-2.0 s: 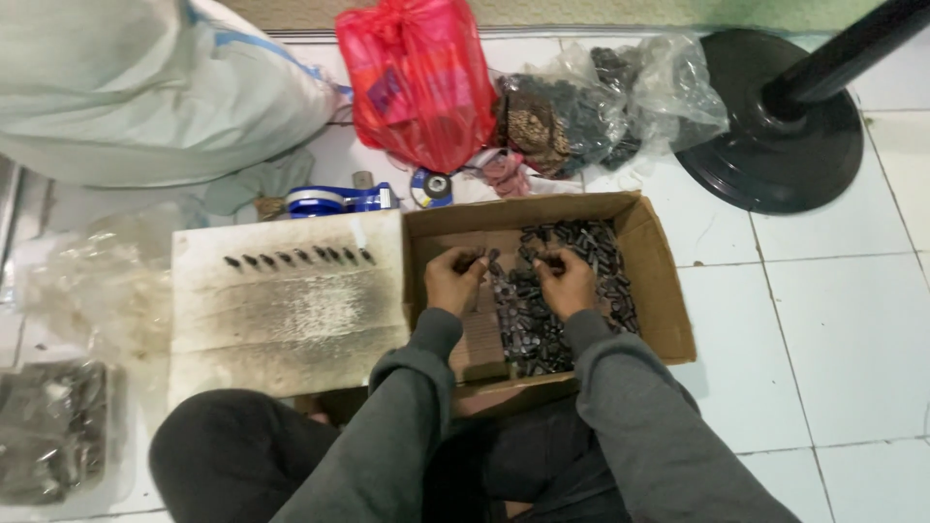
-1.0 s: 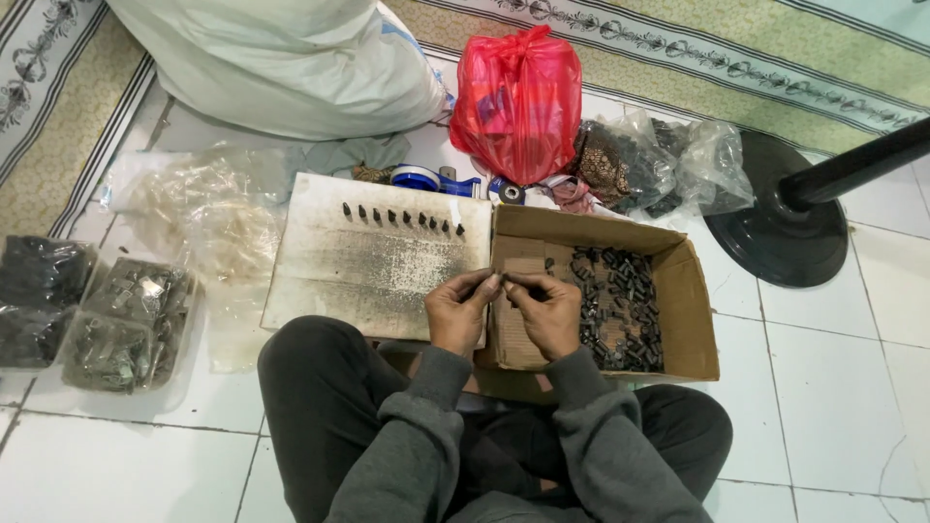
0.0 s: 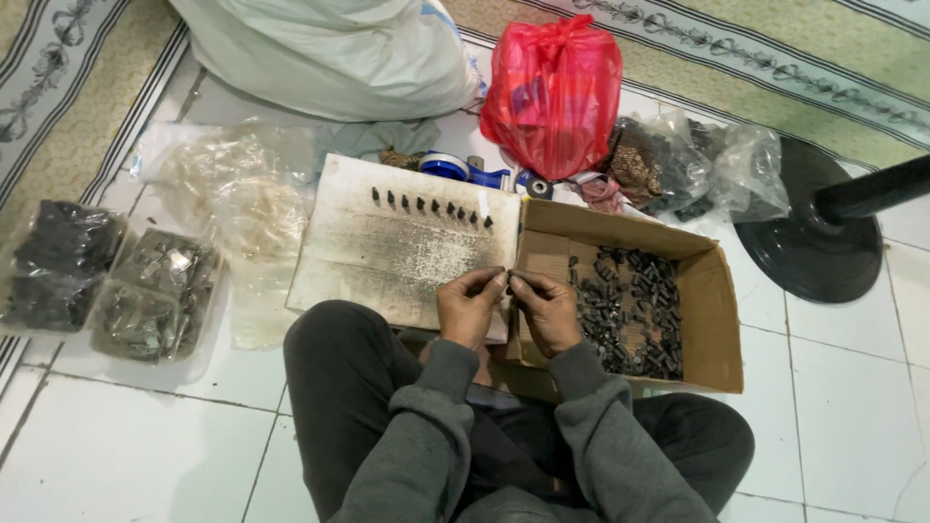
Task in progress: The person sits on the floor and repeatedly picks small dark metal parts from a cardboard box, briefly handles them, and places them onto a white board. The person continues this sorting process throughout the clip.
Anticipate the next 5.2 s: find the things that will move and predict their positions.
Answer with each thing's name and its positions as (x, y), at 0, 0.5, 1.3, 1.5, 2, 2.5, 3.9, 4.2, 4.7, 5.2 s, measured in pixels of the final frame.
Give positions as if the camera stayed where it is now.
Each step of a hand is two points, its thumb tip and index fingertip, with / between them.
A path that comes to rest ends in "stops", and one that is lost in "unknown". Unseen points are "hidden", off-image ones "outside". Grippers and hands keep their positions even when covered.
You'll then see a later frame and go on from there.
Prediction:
small dark metal part: (507, 276) (412, 249) (398, 199) stops
small dark metal part: hidden hidden hidden hidden hidden hidden hidden (594, 280) (570, 266) (551, 268)
left hand: (505, 277)/(500, 269) (412, 261)/(402, 249) (410, 249)/(395, 242) (479, 261)/(469, 253) (567, 301)/(563, 294) (580, 276)/(581, 276) (566, 273)/(561, 276) (548, 258)/(542, 263) (528, 267)/(524, 260) (533, 269)/(528, 262)
right hand: (512, 280)/(512, 272) (435, 248)/(434, 231) (425, 255)/(426, 243) (487, 267)/(487, 251) (622, 295)/(623, 291) (597, 296)/(601, 288) (585, 295)/(585, 290) (587, 282)/(589, 278) (556, 273)/(562, 265) (554, 273)/(554, 264)

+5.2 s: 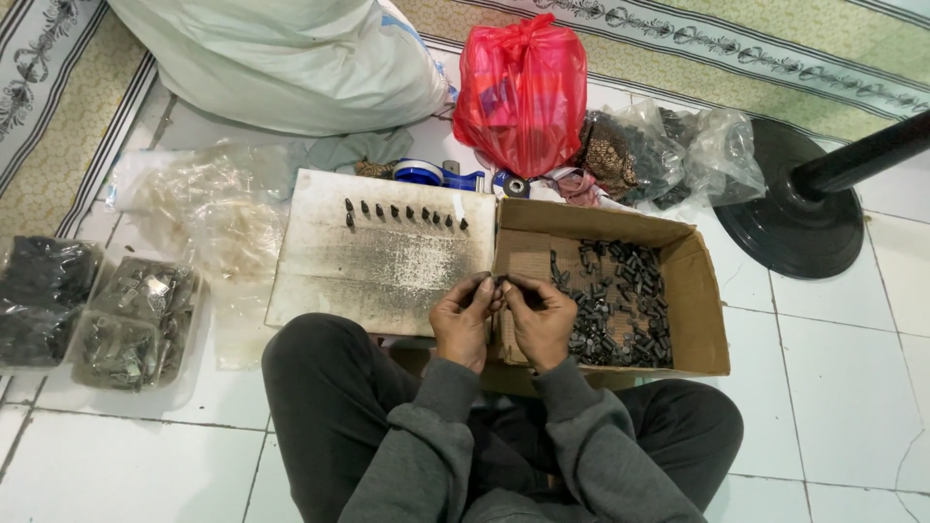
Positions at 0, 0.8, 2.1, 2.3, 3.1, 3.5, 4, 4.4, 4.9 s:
small dark metal part: (498, 282) (496, 277) (373, 231) (374, 231) (365, 220) stops
left hand: (492, 281)/(488, 274) (492, 282)/(488, 277) (377, 247)/(368, 246) (377, 247)/(370, 245) (540, 279)/(539, 271) (541, 277)/(539, 272) (558, 271)/(557, 269) (549, 274)/(539, 265) (574, 270)/(567, 279)
right hand: (512, 283)/(512, 275) (507, 287)/(504, 273) (396, 239)/(398, 230) (393, 239)/(396, 231) (615, 269)/(618, 266) (589, 283)/(602, 283) (592, 296)/(590, 293) (599, 280)/(598, 274) (606, 278)/(613, 278)

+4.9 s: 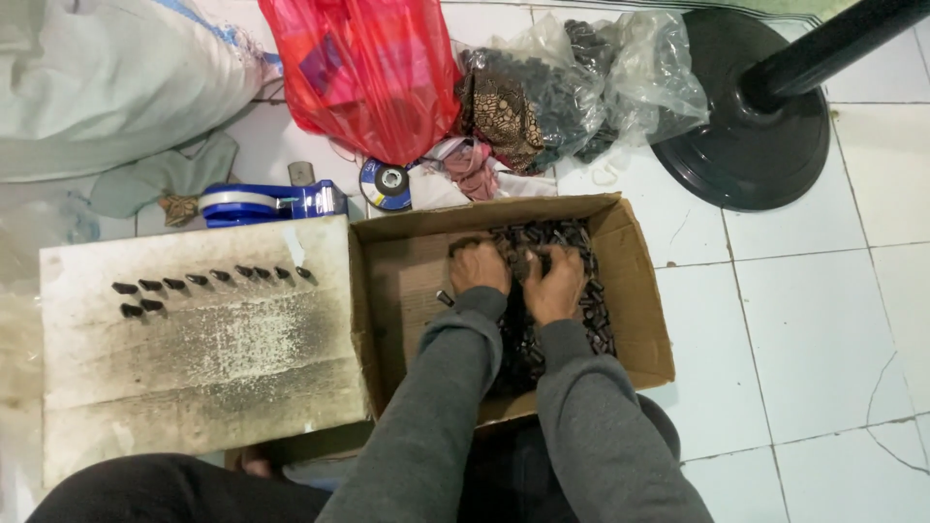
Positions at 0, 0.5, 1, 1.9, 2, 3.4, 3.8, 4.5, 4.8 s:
small dark metal part: hidden (516, 250) (397, 349) (381, 373) (377, 371) (229, 310) (225, 308) (191, 292) (191, 292)
left hand: (495, 254)/(490, 263) (474, 280)/(465, 271) (393, 336)/(394, 321) (389, 351)/(389, 338) (384, 348)/(383, 333) (260, 319)/(238, 314) (255, 320)/(242, 314) (433, 310)/(434, 300) (450, 298)/(447, 285)
right hand: (532, 256)/(540, 253) (517, 250)/(521, 238) (430, 327)/(433, 307) (421, 337)/(415, 326) (419, 336)/(413, 321) (281, 296)/(280, 292) (288, 299)/(290, 297) (548, 247)/(554, 239) (520, 263)/(515, 255)

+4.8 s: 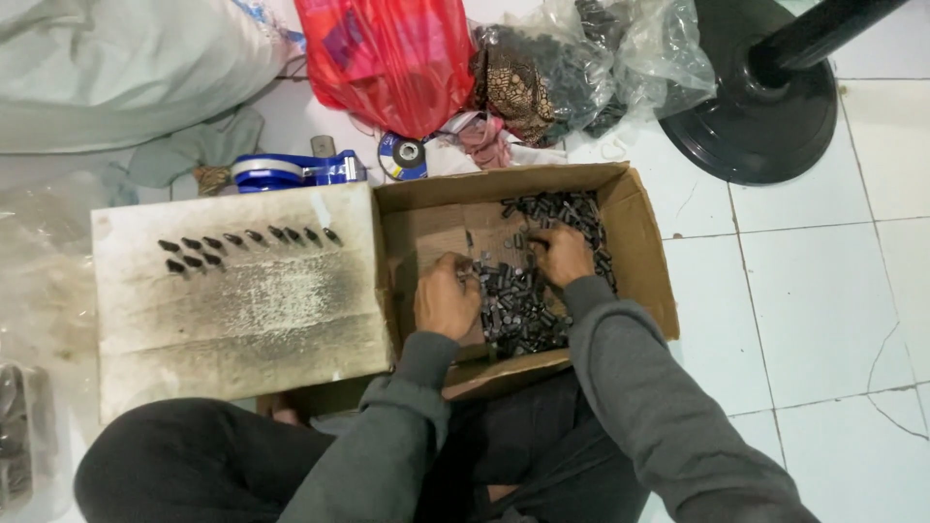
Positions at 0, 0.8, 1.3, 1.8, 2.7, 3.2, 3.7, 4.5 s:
small dark metal part: hidden hidden (526, 238) (434, 296) (390, 331) (377, 321) (300, 317) (283, 285)
left hand: (470, 277)/(467, 264) (505, 223)/(499, 219) (472, 269)/(467, 244) (411, 300)/(407, 285) (395, 319)/(394, 309) (387, 315)/(383, 304) (316, 319)/(284, 301) (303, 308)/(298, 295)
right hand: (537, 245)/(531, 236) (527, 254)/(526, 244) (521, 238)/(522, 233) (443, 285)/(449, 275) (420, 311)/(414, 300) (414, 299)/(406, 287) (342, 296)/(336, 279) (342, 281)/(337, 267)

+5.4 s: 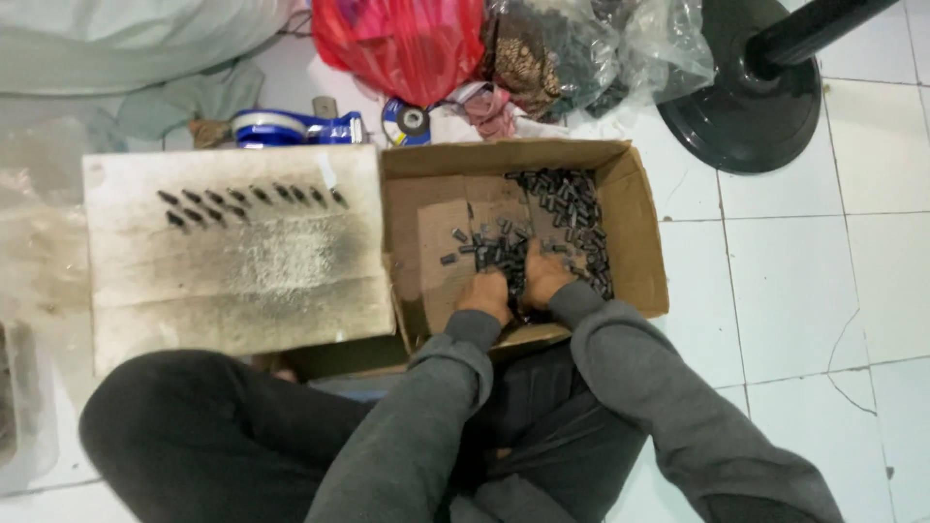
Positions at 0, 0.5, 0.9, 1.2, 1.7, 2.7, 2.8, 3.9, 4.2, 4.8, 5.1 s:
small dark metal part: hidden hidden hidden hidden (525, 233) (448, 302) (439, 309) (372, 294) (303, 275) (278, 258) (283, 251)
left hand: (504, 310)/(493, 285) (465, 259)/(457, 242) (483, 265)/(481, 241) (471, 241)/(475, 233) (484, 225)/(477, 228) (452, 287)/(448, 276) (447, 292)/(441, 281) (390, 278)/(380, 269) (331, 274)/(310, 253) (301, 261)/(294, 254) (306, 263)/(300, 255)
right hand: (520, 307)/(538, 242) (508, 226)/(520, 190) (514, 253)/(507, 242) (506, 264)/(511, 260) (519, 239)/(523, 225) (467, 280)/(474, 270) (461, 283)/(464, 274) (410, 272)/(410, 258) (350, 261)/(343, 239) (332, 243)/(338, 229) (338, 244)/(340, 230)

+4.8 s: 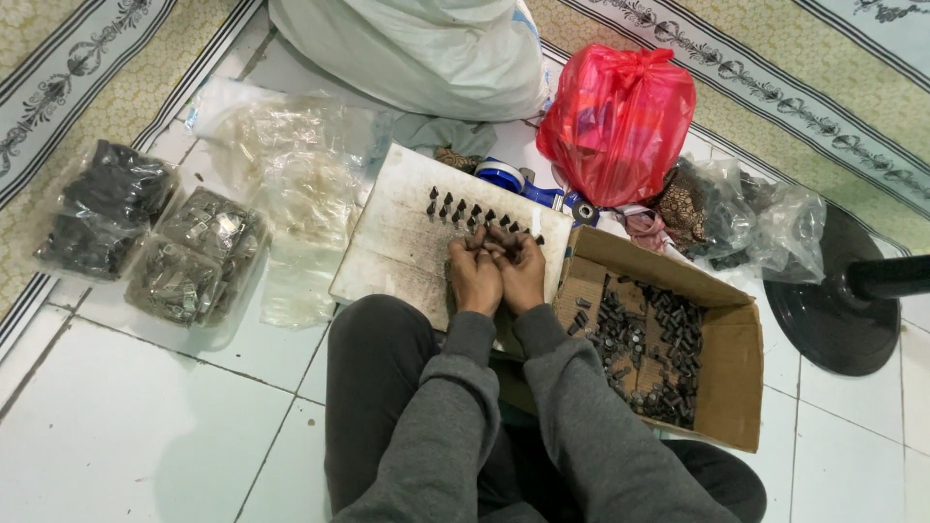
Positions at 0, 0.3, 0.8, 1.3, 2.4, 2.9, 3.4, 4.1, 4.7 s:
small dark metal part: (488, 240) (490, 237) (529, 231) stops
small dark metal part: hidden hidden hidden hidden hidden hidden (626, 335) (590, 303) (587, 304)
left hand: (481, 253)/(478, 245) (480, 256)/(479, 249) (489, 252)/(486, 241) (597, 318)/(598, 311) (585, 316)/(581, 318) (600, 301)/(600, 293) (591, 311)/(590, 309) (580, 300)/(568, 296) (588, 305)/(572, 296)
right hand: (492, 252)/(504, 244) (493, 256)/(502, 246) (589, 261)/(598, 248) (635, 333)/(636, 327) (618, 346)/(616, 342) (605, 341)/(604, 334) (621, 342)/(630, 326) (600, 302)/(605, 294) (597, 307)/(595, 297)

